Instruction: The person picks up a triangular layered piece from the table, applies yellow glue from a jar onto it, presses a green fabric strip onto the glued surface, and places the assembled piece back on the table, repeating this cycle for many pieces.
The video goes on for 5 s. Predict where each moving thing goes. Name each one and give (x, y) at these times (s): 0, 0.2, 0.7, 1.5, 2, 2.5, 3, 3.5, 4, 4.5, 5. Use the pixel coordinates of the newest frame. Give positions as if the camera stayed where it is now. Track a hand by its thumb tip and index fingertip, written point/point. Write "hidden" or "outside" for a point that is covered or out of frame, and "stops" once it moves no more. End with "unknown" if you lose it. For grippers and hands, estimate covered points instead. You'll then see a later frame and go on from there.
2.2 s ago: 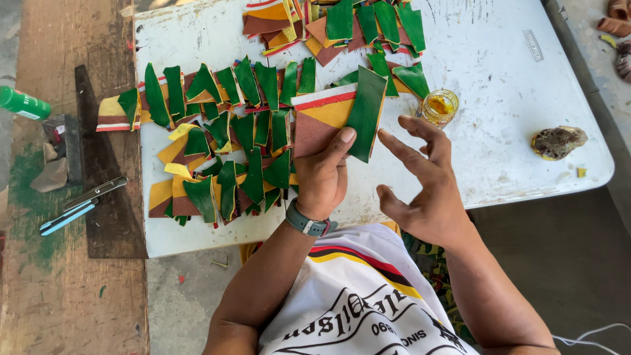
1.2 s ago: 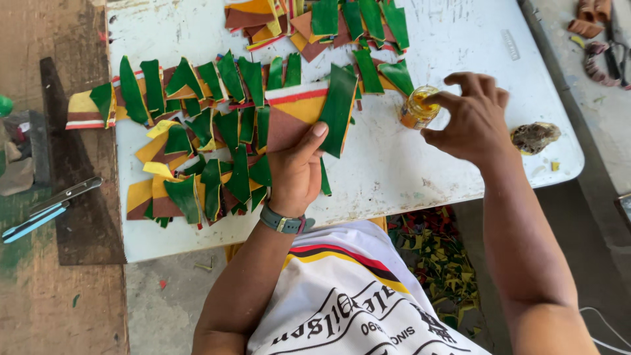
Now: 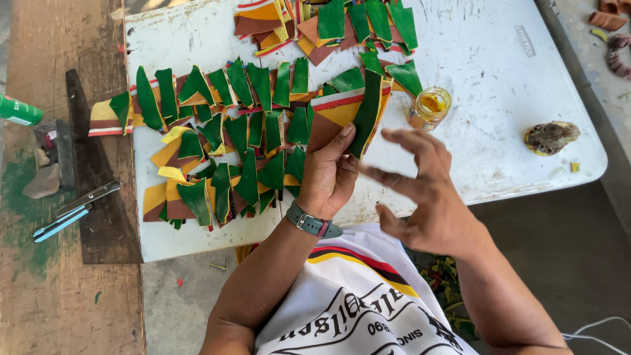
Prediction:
layered brown and yellow piece with green strip: (347, 116) (346, 118) (326, 107) (329, 107) (339, 119) (314, 114) (314, 120) (316, 120) (344, 130) (340, 131) (332, 128)
left hand: (347, 130)/(345, 119) (346, 131)/(343, 116) (341, 124)/(325, 105) (339, 120)/(324, 109) (347, 132)/(331, 129) (319, 127)/(313, 106) (316, 137)/(311, 122) (308, 133)/(313, 127) (340, 139)/(337, 127) (339, 137)/(335, 120) (331, 135)/(326, 126)
right hand: (384, 210)/(365, 168) (385, 196)/(372, 156) (374, 194)/(371, 131) (376, 196)/(366, 146) (375, 189)/(369, 121) (367, 203)/(355, 152) (373, 199)/(358, 160) (432, 141)/(420, 114) (412, 193)/(400, 159) (381, 180)/(358, 150) (365, 217)/(345, 182)

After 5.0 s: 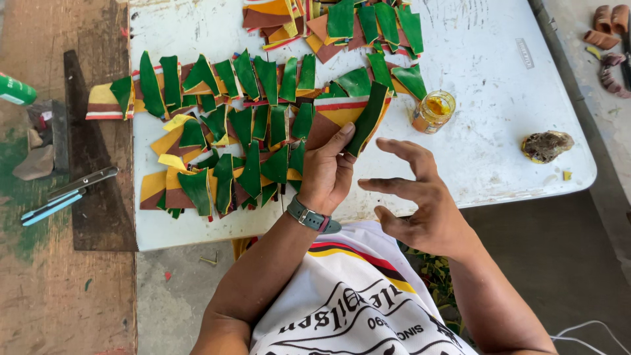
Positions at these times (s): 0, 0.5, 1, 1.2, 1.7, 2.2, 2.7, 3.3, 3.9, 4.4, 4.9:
layered brown and yellow piece with green strip: (348, 120) (343, 111) (333, 104) (336, 108) (352, 128) (350, 129) (348, 122) (323, 119) (71, 155) (115, 190) (148, 200)
left hand: (347, 128)/(342, 119) (349, 123)/(334, 103) (339, 119)/(324, 103) (337, 121)/(326, 106) (346, 135)/(348, 123) (338, 136)/(339, 130) (342, 130)/(342, 128) (312, 129)/(302, 116) (53, 168)/(41, 163) (81, 217)/(84, 209) (123, 225)/(116, 217)
right hand: (380, 208)/(365, 172) (382, 181)/(374, 139) (375, 195)/(364, 157) (375, 202)/(363, 159) (407, 160)/(391, 119) (417, 152)/(405, 107) (383, 179)/(383, 127) (370, 199)/(362, 170) (386, 180)/(397, 158) (381, 184)/(391, 164) (376, 184)/(383, 162)

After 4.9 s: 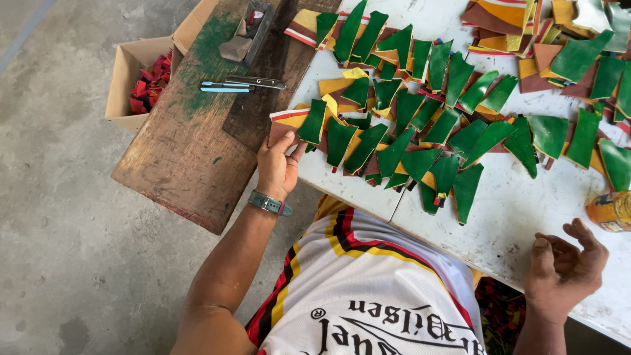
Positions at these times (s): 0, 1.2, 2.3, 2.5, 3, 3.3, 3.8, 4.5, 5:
layered brown and yellow piece with green strip: (297, 124) (290, 106) (310, 78) stops
layered brown and yellow piece with green triangle: (496, 14) (496, 14) (496, 14) (496, 14) (496, 14) (496, 14) (502, 7) (516, 2) (507, 153)
left hand: (290, 135)/(286, 125) (280, 124)/(275, 118) (302, 78)/(292, 62) (305, 79)/(286, 58) (491, 39)/(486, 10) (556, 45)/outside (558, 8)/outside outside (596, 107)/(591, 99)
right hand: (545, 245)/(575, 230) (546, 243)/(575, 231) (543, 244)/(572, 230) (548, 241)/(578, 226) (576, 233)/(612, 211) (588, 226)/(625, 205) (588, 223)/(628, 202) (610, 212)/outside (609, 189)/outside

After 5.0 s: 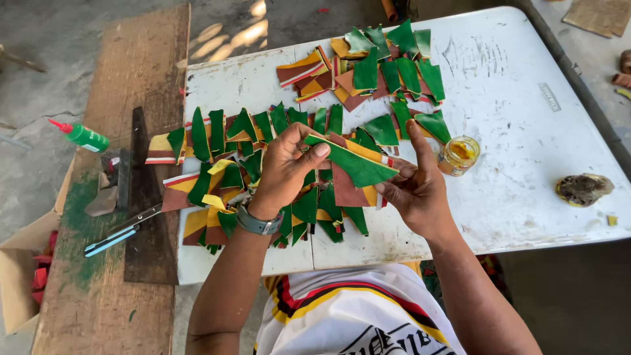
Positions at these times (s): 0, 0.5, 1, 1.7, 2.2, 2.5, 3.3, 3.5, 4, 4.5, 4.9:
layered brown and yellow piece with green triangle: (353, 168) (360, 179) (353, 186) (409, 176) (414, 200) (421, 196) (418, 217) (410, 222) (395, 235) (385, 234) (376, 233)
left hand: (325, 147)/(323, 141) (329, 161)/(326, 157) (331, 167)/(320, 163) (408, 181)/(403, 174) (454, 228)/(450, 230) (456, 230)/(454, 232) (440, 195)/(441, 189) (420, 200)/(431, 190) (404, 217)/(416, 208) (395, 219)/(402, 212) (387, 210)/(386, 202)
right hand: (378, 185)/(414, 123) (381, 211)/(398, 137) (374, 209)/(398, 142) (436, 193)/(471, 146) (462, 166)/(459, 149) (461, 169)/(456, 151) (500, 184)/(496, 157) (505, 230)/(494, 190) (439, 231)/(428, 187) (464, 185)/(467, 152) (469, 179)/(451, 158)

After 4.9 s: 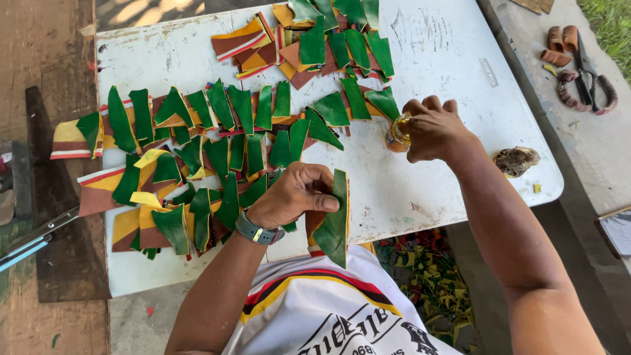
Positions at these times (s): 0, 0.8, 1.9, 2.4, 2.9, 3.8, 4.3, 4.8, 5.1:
layered brown and yellow piece with green triangle: (330, 220) (349, 225) (340, 231) (339, 223) (330, 215) (354, 204) (344, 214) (350, 189) (344, 193)
left hand: (336, 204)/(335, 195) (353, 203)/(360, 189) (344, 206)/(348, 194) (342, 199)/(346, 189) (334, 197)/(334, 187) (352, 181)/(357, 169) (349, 191)/(352, 183) (350, 181)/(346, 168) (350, 198)/(352, 176)
right hand: (419, 161)/(401, 139) (394, 238)/(385, 189) (375, 249)/(367, 205) (372, 248)/(360, 202) (408, 158)/(406, 132) (412, 255)/(392, 208) (378, 230)/(366, 180) (365, 215)/(388, 161) (365, 224)/(379, 169)

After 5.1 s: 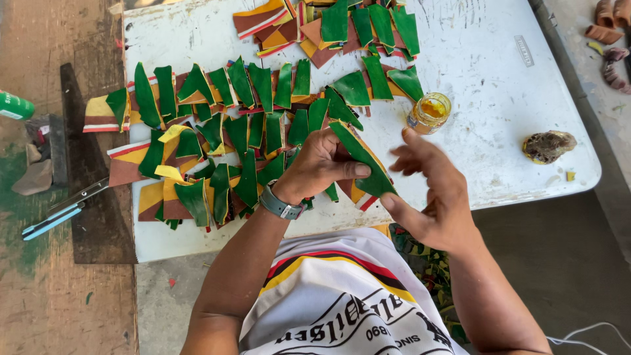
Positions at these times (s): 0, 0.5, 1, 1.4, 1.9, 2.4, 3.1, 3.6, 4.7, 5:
layered brown and yellow piece with green triangle: (361, 166) (346, 159) (350, 162) (354, 159) (365, 172) (358, 172) (351, 173) (342, 158) (352, 156) (346, 156)
left hand: (367, 171)/(370, 149) (349, 163)/(348, 150) (353, 166)/(356, 152) (355, 162)/(358, 152) (367, 176)/(372, 160) (360, 174)/(358, 165) (356, 176)/(346, 166) (344, 158)/(337, 150) (352, 155)/(349, 144) (347, 154)/(337, 144)
right hand: (381, 196)/(399, 139) (433, 136)/(437, 103) (433, 137)/(423, 115) (462, 155)/(451, 123) (416, 199)/(389, 156) (405, 210)/(388, 173) (386, 212)/(381, 168) (437, 135)/(438, 105) (410, 185)/(388, 151) (409, 207)/(397, 163)

